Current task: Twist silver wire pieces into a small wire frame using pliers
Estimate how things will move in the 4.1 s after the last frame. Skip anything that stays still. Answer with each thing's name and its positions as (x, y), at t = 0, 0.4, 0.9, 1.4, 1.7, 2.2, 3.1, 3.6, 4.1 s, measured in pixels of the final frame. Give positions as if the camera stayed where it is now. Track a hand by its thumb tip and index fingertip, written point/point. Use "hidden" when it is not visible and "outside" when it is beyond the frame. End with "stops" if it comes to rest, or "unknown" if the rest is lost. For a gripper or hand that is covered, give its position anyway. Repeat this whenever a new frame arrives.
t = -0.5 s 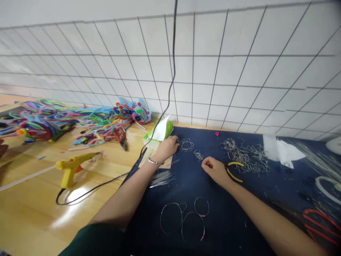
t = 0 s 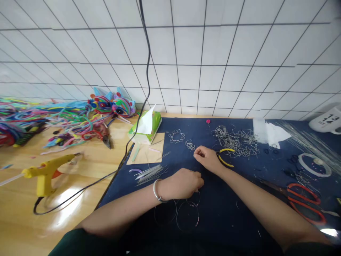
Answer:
small wire ring with pink joint: (193, 197) (188, 167) (184, 163) (184, 161) (185, 161) (189, 165) (191, 170) (187, 168) (187, 168)
yellow-handled pliers: (223, 156) (223, 156) (223, 156) (223, 156) (216, 153) (217, 155) (228, 152) (208, 157) (208, 155)
left hand: (198, 190)/(197, 190) (187, 160)/(186, 160) (183, 155)/(183, 156) (184, 154)/(183, 156) (184, 154)/(182, 155) (189, 158)/(186, 158) (190, 163)/(189, 162) (186, 162)/(186, 163) (186, 162)/(186, 164)
right hand: (197, 156)/(196, 155) (204, 148)/(200, 147) (191, 140)/(185, 137) (200, 146)/(194, 144) (217, 156)/(216, 148) (220, 161)/(219, 156) (229, 147)/(221, 142) (206, 159)/(211, 157) (206, 155)/(212, 156)

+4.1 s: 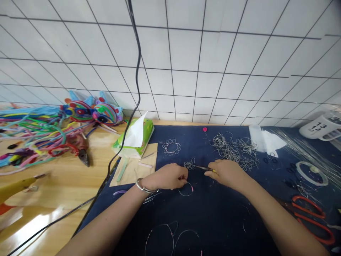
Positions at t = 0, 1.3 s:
left hand: (186, 182)/(185, 184) (186, 157)/(185, 161)

